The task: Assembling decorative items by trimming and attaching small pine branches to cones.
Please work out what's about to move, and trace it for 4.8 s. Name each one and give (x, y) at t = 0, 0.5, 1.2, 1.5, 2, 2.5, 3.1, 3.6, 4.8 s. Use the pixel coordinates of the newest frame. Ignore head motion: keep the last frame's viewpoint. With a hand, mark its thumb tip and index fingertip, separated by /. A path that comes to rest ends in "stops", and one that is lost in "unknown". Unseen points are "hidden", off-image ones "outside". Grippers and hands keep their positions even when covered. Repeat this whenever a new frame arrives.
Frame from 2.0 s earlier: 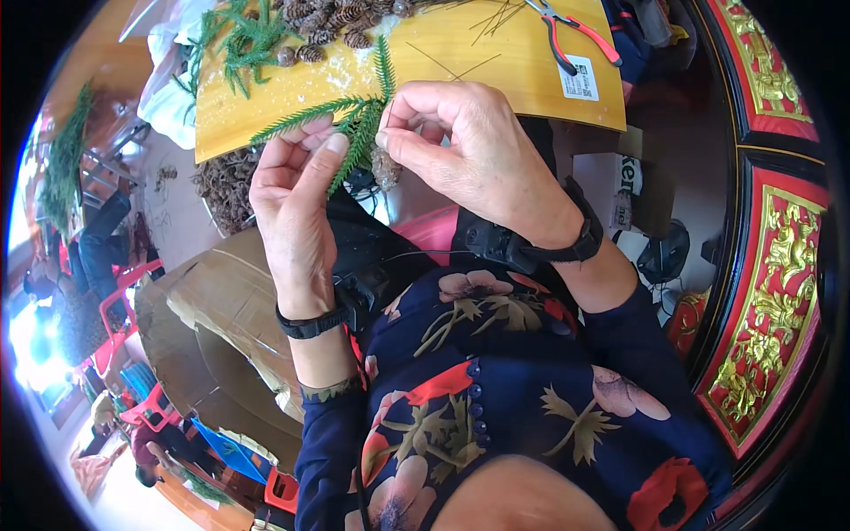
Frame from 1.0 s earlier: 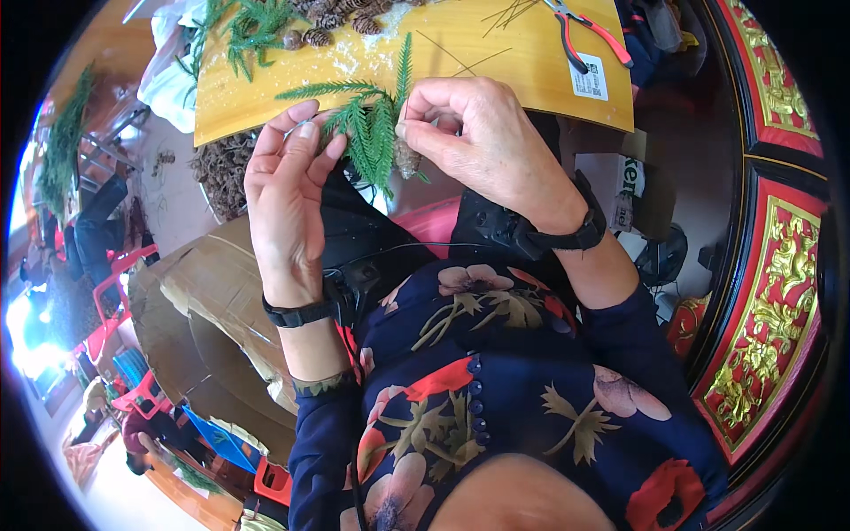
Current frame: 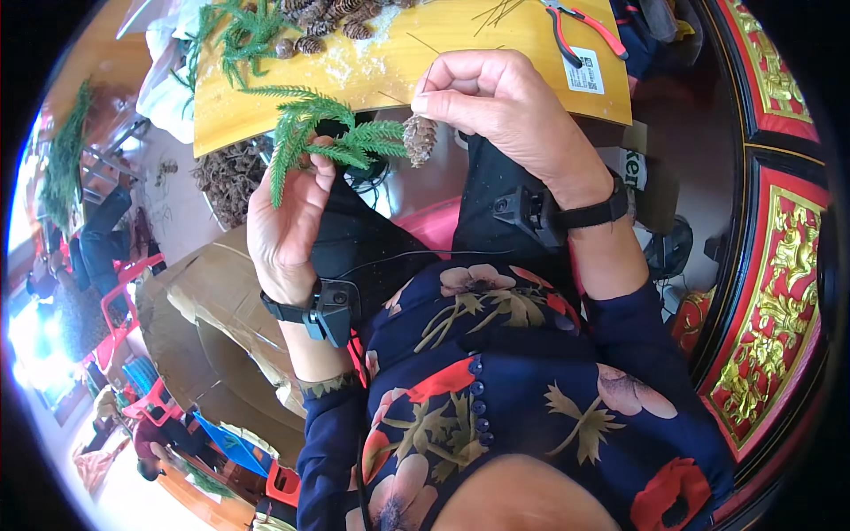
green pine sprig: (323, 129) (311, 117) (324, 109) (360, 120) (358, 128) (331, 135) (331, 140) (332, 140) (346, 155)
small pine cone with wire stem: (420, 139) (411, 142) (392, 173) (414, 165) (422, 165) (405, 214) (380, 171) (378, 175) hidden
left hand: (273, 157)/(295, 126) (275, 162)/(288, 133) (308, 153)/(321, 128) (301, 164)/(279, 126) (336, 135)/(328, 109) (321, 145)/(313, 119) (334, 149)/(323, 132) (333, 147)/(322, 135) (361, 152)/(355, 140)
right hand: (420, 103)/(416, 110) (416, 106)/(412, 116) (395, 130)/(393, 139) (411, 141)/(417, 138) (431, 144)/(436, 137) (411, 190)/(413, 187) (385, 144)/(396, 138) (380, 146)/(391, 138) (387, 165)/(371, 95)

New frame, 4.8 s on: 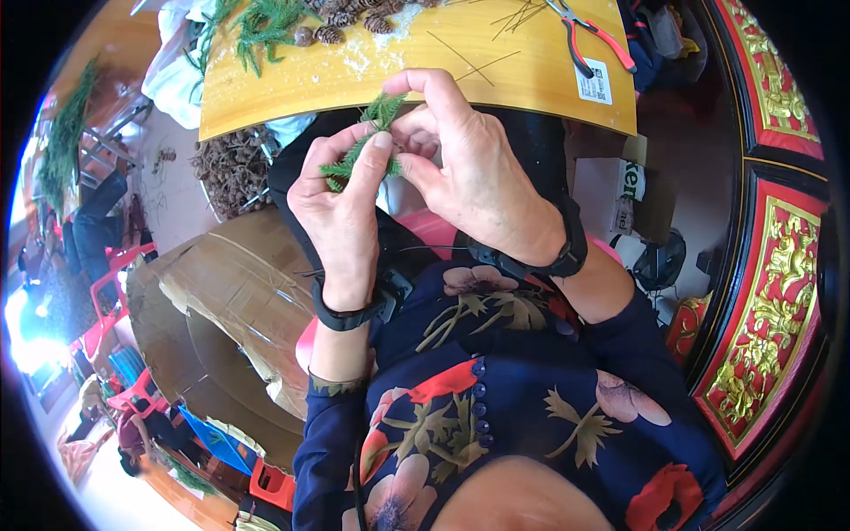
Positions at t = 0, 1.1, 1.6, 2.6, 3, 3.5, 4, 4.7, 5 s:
green pine sprig: (364, 143) (350, 170) (386, 152) (394, 219) (389, 173) (392, 212) (381, 204) (375, 210) (367, 180)
small pine cone with wire stem: hidden hidden hidden (379, 221) (372, 219) (364, 216) (364, 216) (348, 219) (351, 208)
left hand: (378, 142)/(373, 129) (372, 152)/(365, 144) (392, 148)/(391, 141) (386, 173)/(399, 168) (393, 163)/(402, 160) (373, 176)/(385, 168) (376, 183)/(386, 174) (364, 176)/(374, 170) (374, 170)/(377, 167)
right hand: (404, 157)/(397, 85) (375, 129)/(374, 132) (400, 118)/(401, 117) (391, 172)/(382, 165) (412, 146)/(397, 131) (402, 154)/(364, 159) (398, 164)/(373, 159) (387, 167)/(369, 159) (437, 90)/(450, 72)

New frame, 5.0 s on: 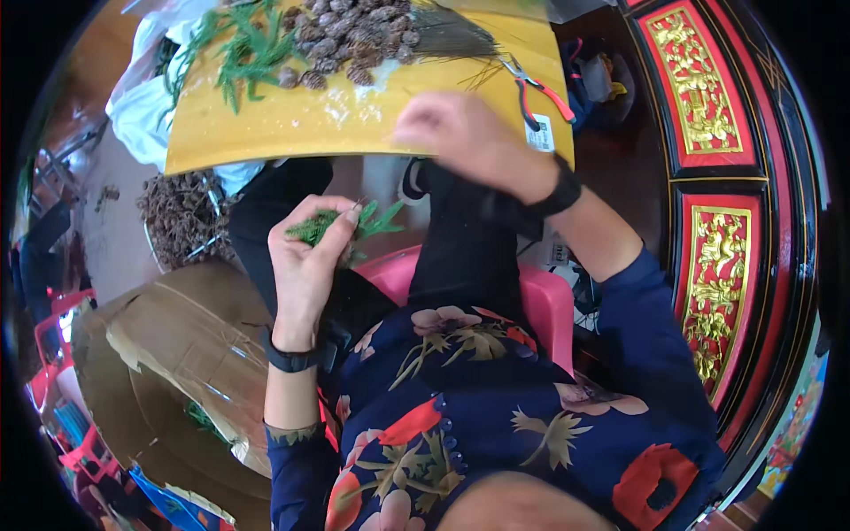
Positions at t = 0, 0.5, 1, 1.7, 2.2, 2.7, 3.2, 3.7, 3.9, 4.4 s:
green pine sprig: (345, 224) (322, 216) (320, 214) (356, 257) (360, 270) (304, 222) (309, 219) (309, 201) (309, 199) (303, 196)
small pine cone with wire stem: (334, 251) (336, 235) (325, 238) (318, 273) (318, 284) (321, 243) (324, 239) hidden hidden hidden
red-handled needle-nose pliers: (529, 88) (535, 87) (530, 97) (417, 173) (375, 191) (368, 184) (377, 180) (367, 165) (368, 170) (360, 176)
left hand: (353, 214)/(355, 212) (327, 196)/(330, 192) (316, 199)/(317, 193) (310, 228)/(332, 235) (315, 242)/(335, 249) (311, 199)/(312, 194) (315, 196)/(317, 191) (323, 197)/(312, 179) (321, 195)/(307, 174) (318, 194)/(300, 170)
right hand: (411, 140)/(420, 124) (519, 107)/(549, 77) (532, 123)/(548, 96) (433, 166)/(422, 146) (395, 186)/(373, 169) (393, 194)/(387, 177) (399, 192)/(397, 177) (388, 182)/(391, 167) (385, 188)/(390, 175) (381, 195)/(386, 184)

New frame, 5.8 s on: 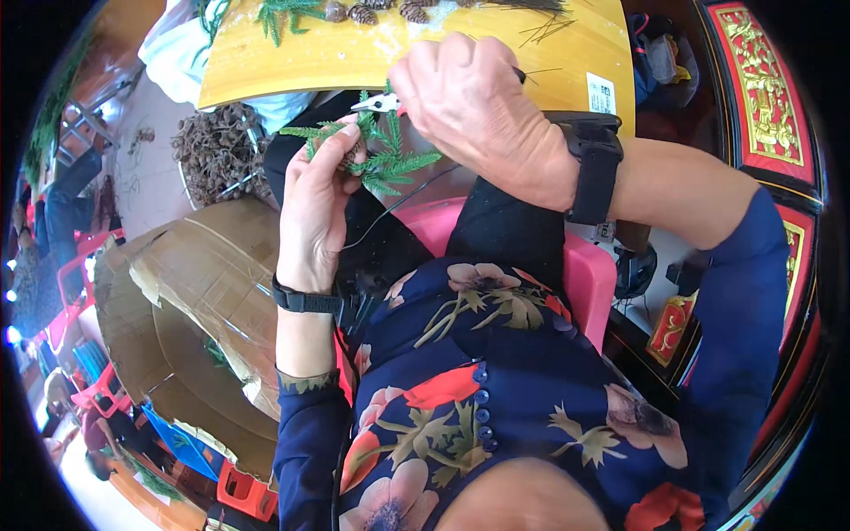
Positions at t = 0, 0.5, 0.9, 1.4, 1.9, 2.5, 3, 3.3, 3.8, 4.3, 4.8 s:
green pine sprig: (372, 150) (352, 128) (355, 133) (355, 132) (378, 152) (386, 143) hidden outside hidden hidden hidden
small pine cone with wire stem: (353, 155) hidden hidden hidden (360, 158) outside hidden hidden hidden hidden hidden
red-handled needle-nose pliers: (396, 104) (404, 102) (410, 110) (406, 111) (427, 127) (426, 126) outside outside (608, 49) (606, 48) (612, 53)
thin dark wire: (531, 74) (531, 74) (531, 74) (531, 74) (531, 74) (531, 74) (531, 74) (531, 74) (531, 74) (531, 74) (543, 49)
left hand: (350, 128)/(358, 120) (354, 125)/(347, 105) (361, 128)/(354, 108) (360, 126)/(351, 107) (350, 138)/(365, 121) (369, 147)/(362, 112) (383, 140)/(352, 104) (394, 149)/(364, 114) (439, 153)/(432, 121) (500, 99)/(489, 48) (458, 117)/(463, 54)
right hand: (439, 82)/(435, 69) (443, 123)/(433, 109) (446, 138)/(437, 128) (437, 133)/(437, 121) (458, 141)/(450, 127) (455, 144)/(465, 132) outside outside (589, 63)/(620, 47) (588, 57)/(609, 33) (541, 82)/(537, 59)

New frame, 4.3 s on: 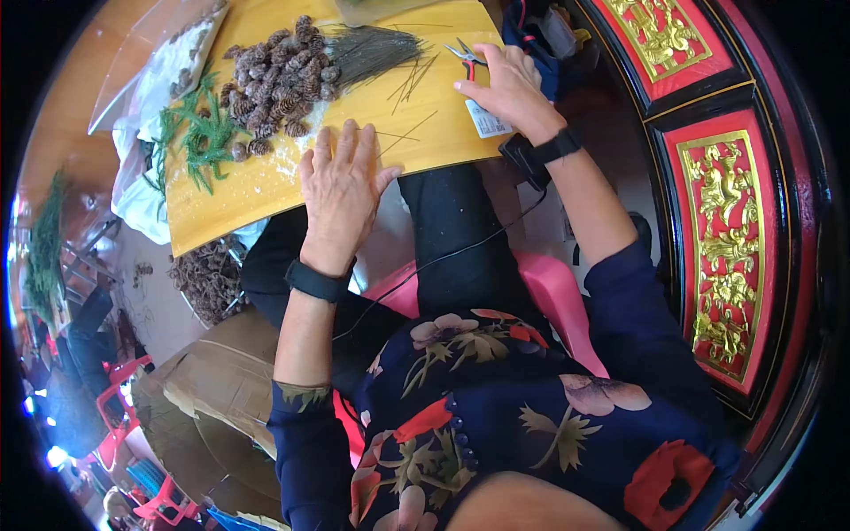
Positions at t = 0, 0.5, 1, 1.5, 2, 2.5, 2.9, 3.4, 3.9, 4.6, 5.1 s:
small brown pine cone: (296, 129) (296, 129) (296, 129) (288, 133) (306, 200) (301, 210) (296, 213) (304, 220) (294, 228) (297, 240) (307, 244)
thin dark wire: (397, 135) (397, 135) (346, 156) (361, 183) (354, 183) (315, 202) (309, 204) (307, 216) (302, 224) (283, 238) (292, 237)
thin dark wire: (408, 133) (411, 103) stops
left hand: (394, 169)/(367, 129) (370, 200)/(346, 147) (329, 187)/(307, 143) (294, 136)/(280, 128) (311, 214)/(302, 184) (304, 224)/(294, 192) (300, 228)/(288, 200) (305, 233)/(294, 207) (270, 235)/(277, 214) (274, 242)/(288, 222) (285, 241)/(297, 224)
right hand: (461, 82)/(473, 46) (424, 134)/(413, 114) (367, 182)/(362, 158) (393, 186)/(385, 175) (373, 185)/(371, 180) (342, 205)/(338, 202) (337, 207)/(336, 204) (327, 217)/(326, 214) (322, 223)/(324, 222) (327, 214)/(323, 216) (334, 214)/(330, 216)

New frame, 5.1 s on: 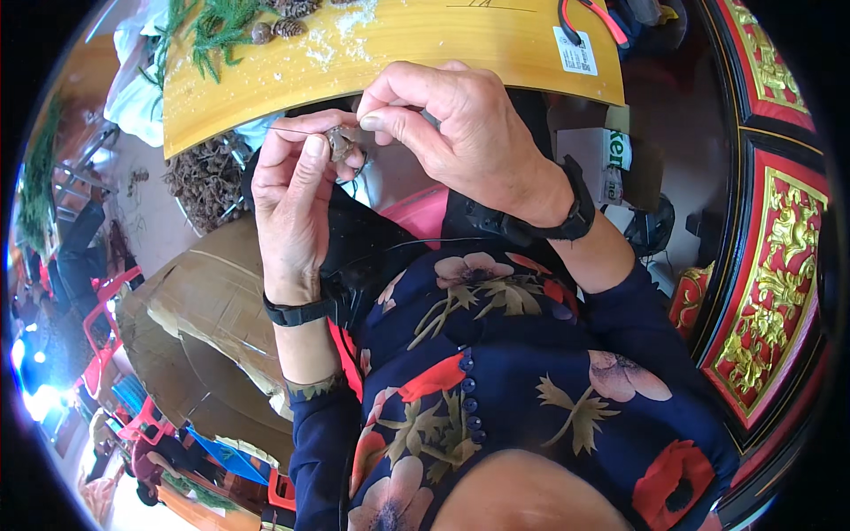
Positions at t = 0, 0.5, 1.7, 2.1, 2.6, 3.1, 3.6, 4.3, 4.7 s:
small brown pine cone: (339, 143) (334, 164) hidden hidden hidden hidden hidden hidden hidden
left hand: (310, 136)/(329, 116) (309, 155)/(324, 141) (377, 130)/(395, 127) (373, 122)/(385, 130) (384, 129)/(388, 138) (395, 141)/(396, 147) (395, 133)/(382, 126) (378, 135)/(385, 151) (377, 142)/(381, 150)
right hand: (384, 110)/(378, 111) (394, 102)/(389, 97) (383, 113)/(390, 120) (390, 109)/(391, 117) (397, 125)/(382, 118) (407, 132)/(390, 129) (416, 116)/(412, 112) (403, 120)/(370, 112) (391, 136)/(365, 129)

